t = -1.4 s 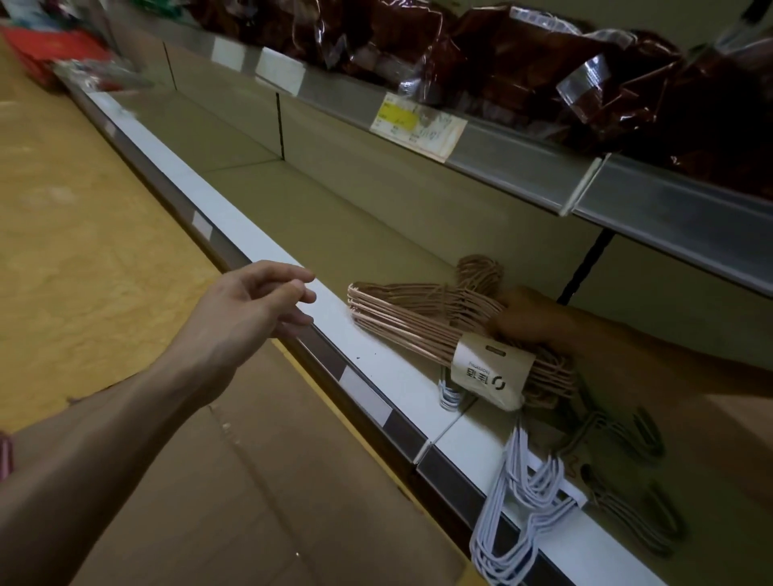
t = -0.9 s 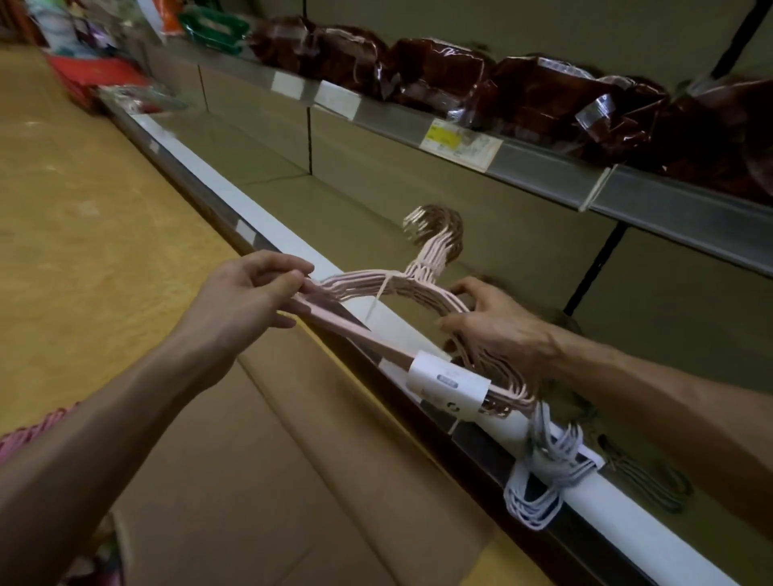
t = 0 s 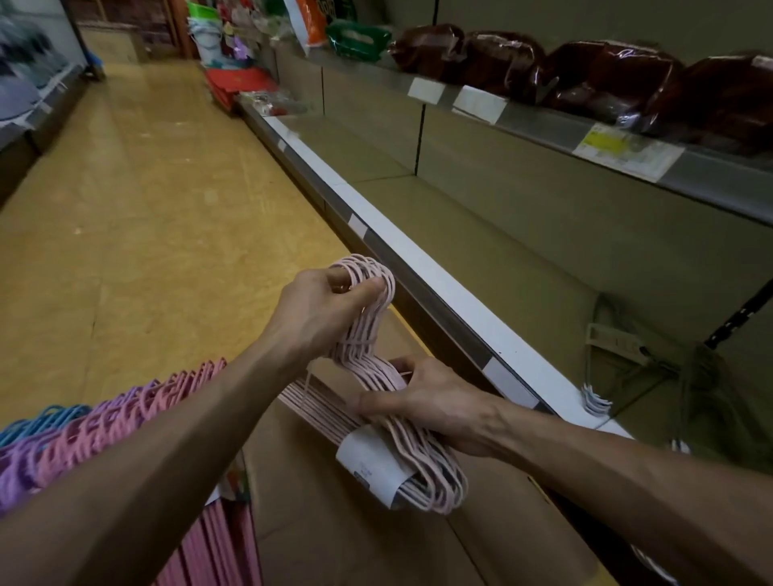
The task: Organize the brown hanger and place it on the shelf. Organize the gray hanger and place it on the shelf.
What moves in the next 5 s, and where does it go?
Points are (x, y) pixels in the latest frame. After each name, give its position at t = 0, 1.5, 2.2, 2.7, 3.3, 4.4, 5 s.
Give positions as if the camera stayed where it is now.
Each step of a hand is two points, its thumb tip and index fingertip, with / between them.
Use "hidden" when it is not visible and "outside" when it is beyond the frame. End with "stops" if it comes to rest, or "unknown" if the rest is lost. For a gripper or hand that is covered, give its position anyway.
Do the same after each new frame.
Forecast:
brown hanger bundle: (368, 405) (271, 488) (289, 486) stops
gray hanger bundle without label: (694, 393) (694, 393) (694, 393) (694, 393) (694, 393) (562, 375) (354, 394)
left hand: (378, 276)/(367, 271) (235, 414)/(225, 364) (308, 323)/(317, 320) (386, 311)/(398, 307) (622, 357)/(629, 358) (522, 291)/(496, 294) (289, 219)/(322, 246)
right hand: (352, 405)/(372, 376) (256, 481)/(257, 463) (368, 465)/(368, 464) (480, 421)/(477, 428) (772, 416)/outside (581, 327)/(586, 341) (377, 331)/(373, 330)

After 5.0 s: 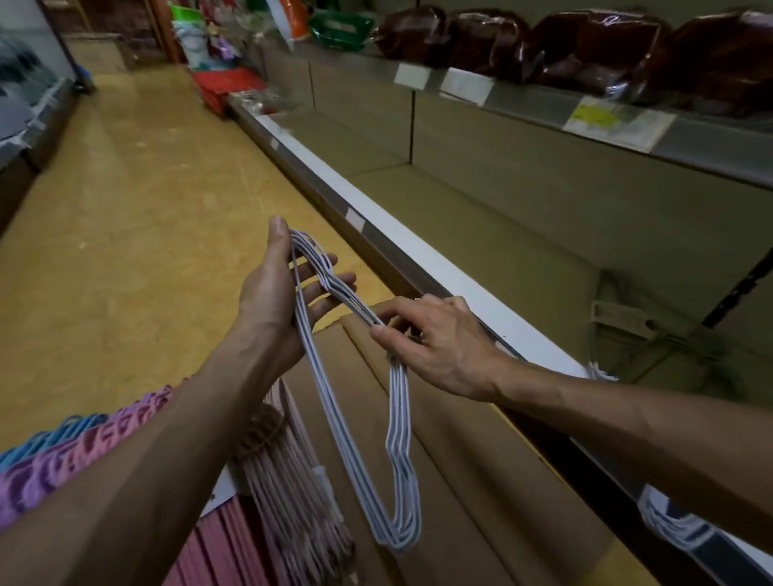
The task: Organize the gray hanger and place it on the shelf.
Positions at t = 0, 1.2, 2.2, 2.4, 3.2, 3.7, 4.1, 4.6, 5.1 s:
gray hanger bundle without label: (356, 387) (326, 371) (340, 439) (322, 449) (328, 454) stops
gray hanger bundle with label: (622, 320) (622, 320) (622, 320) (622, 320) (622, 320) (622, 320) (622, 320) (619, 321) (610, 308)
left hand: (280, 218)/(316, 242) (212, 231)/(250, 248) (242, 315)/(249, 320) (268, 352)/(269, 349) (300, 343)/(305, 335) (424, 303)/(431, 294) (523, 294)/(528, 286) (572, 300)/(574, 296) (544, 303)/(547, 299)
right hand: (375, 323)/(372, 323) (366, 310)/(345, 319) (316, 423)/(305, 391) (299, 429)/(291, 394) (326, 417)/(328, 399) (522, 367)/(520, 354) (685, 335)/(679, 328) (659, 344)/(655, 329) (659, 334)/(659, 317)

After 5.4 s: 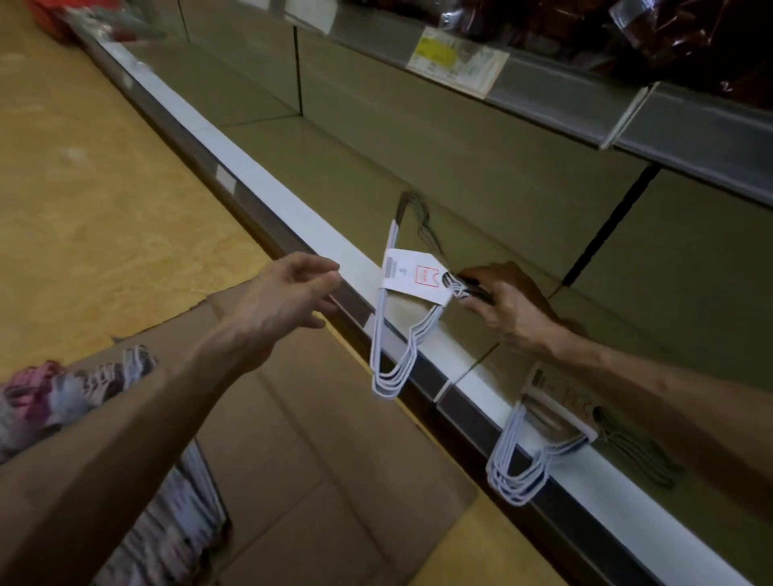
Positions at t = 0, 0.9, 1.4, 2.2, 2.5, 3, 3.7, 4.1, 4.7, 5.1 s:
gray hanger bundle with label: (412, 280) (92, 376) (100, 333) (173, 365) (200, 390) (170, 436) (161, 444) (158, 436) stops
left hand: (340, 268)/(338, 260) outside/(0, 211) outside outside outside (20, 309)/(54, 310) (45, 327)/(75, 328) (2, 265)/(42, 265) (234, 248)/(252, 246) (367, 263)/(376, 260)
right hand: (458, 298)/(454, 282) (198, 342)/(183, 318) (175, 337)/(141, 380) (230, 391)/(212, 389) (234, 405)/(223, 404) (180, 448)/(178, 444) (170, 450)/(179, 442) (193, 456)/(194, 448) (409, 369)/(398, 371) (574, 379)/(566, 363)

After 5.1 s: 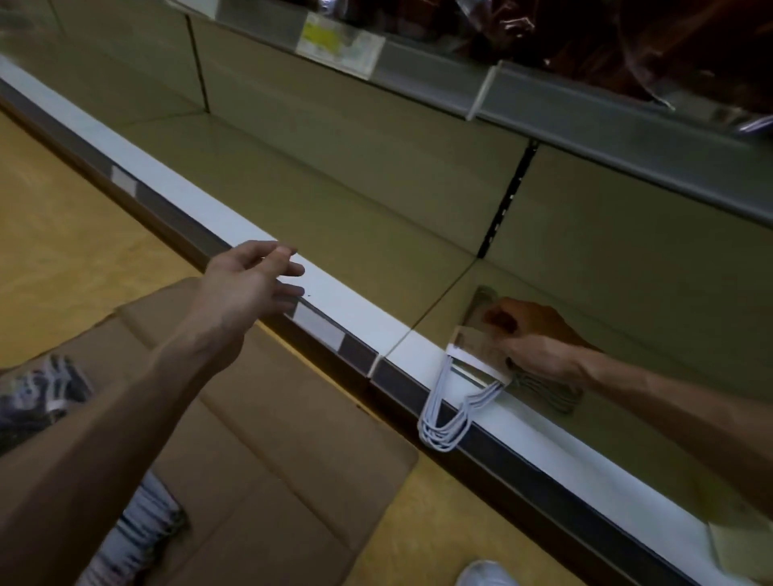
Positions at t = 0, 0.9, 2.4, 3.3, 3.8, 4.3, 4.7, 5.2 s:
gray hanger bundle with label: (477, 356) (440, 330) (95, 314) (114, 314) (140, 374) (108, 440) (109, 442) (63, 448)
left hand: (280, 246)/(290, 243) (310, 278)/(319, 278) outside outside outside outside outside outside
right hand: (486, 333)/(479, 321) (459, 287)/(462, 309) (177, 314)/(189, 310) (178, 309)/(162, 324) (168, 379)/(161, 365) (115, 452)/(107, 412) (107, 445)/(111, 417) outside

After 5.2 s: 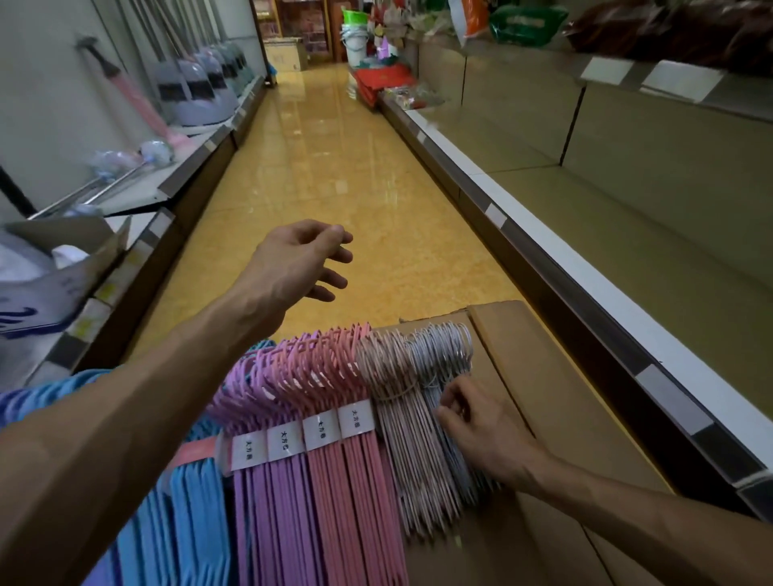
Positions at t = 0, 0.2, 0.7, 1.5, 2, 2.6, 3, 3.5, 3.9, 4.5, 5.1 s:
gray hanger bundle without label: (442, 411) (442, 411) (442, 411) (442, 411) (442, 411) (465, 398) (460, 398) (488, 371) (485, 320) (449, 216) hidden
gray hanger bundle with label: (454, 387) (454, 387) (454, 387) (454, 387) (454, 387) (475, 389) (470, 392) (495, 369) (483, 324) (441, 229) outside
gray hanger bundle with label: (467, 387) (467, 387) (467, 387) (467, 387) (467, 387) (488, 386) (482, 388) (506, 367) (487, 325) (444, 231) outside
left hand: (339, 223)/(352, 237) (295, 231)/(309, 242) (274, 257)/(285, 261) (444, 338)/(440, 310) (451, 343)/(452, 314) (480, 337)/(478, 308) (471, 340)/(467, 311) (455, 279)/(448, 271) (417, 244)/(376, 220) (359, 178)/(337, 163) outside
right hand: (437, 403)/(442, 405) (397, 427)/(402, 429) (385, 421)/(391, 419) (455, 419)/(489, 366) (440, 419)/(480, 371) (433, 406)/(491, 366) (432, 413)/(482, 376) (483, 379)/(506, 354) (485, 334)/(481, 320) (455, 265)/(450, 254) outside

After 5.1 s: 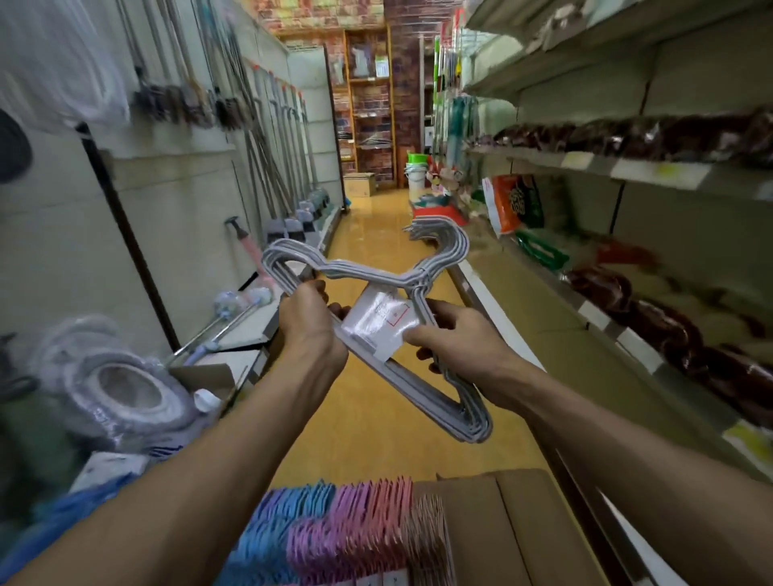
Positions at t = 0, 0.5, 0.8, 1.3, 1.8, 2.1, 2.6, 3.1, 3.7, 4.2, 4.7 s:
gray hanger bundle without label: (380, 329) outside hidden hidden hidden hidden hidden hidden hidden hidden hidden
gray hanger bundle with label: (385, 329) outside hidden hidden hidden hidden hidden hidden hidden hidden hidden
gray hanger bundle with label: (390, 329) outside hidden hidden hidden hidden hidden hidden hidden hidden hidden
left hand: (327, 288)/(324, 284) outside outside unknown
right hand: (405, 328)/(401, 316) outside unknown

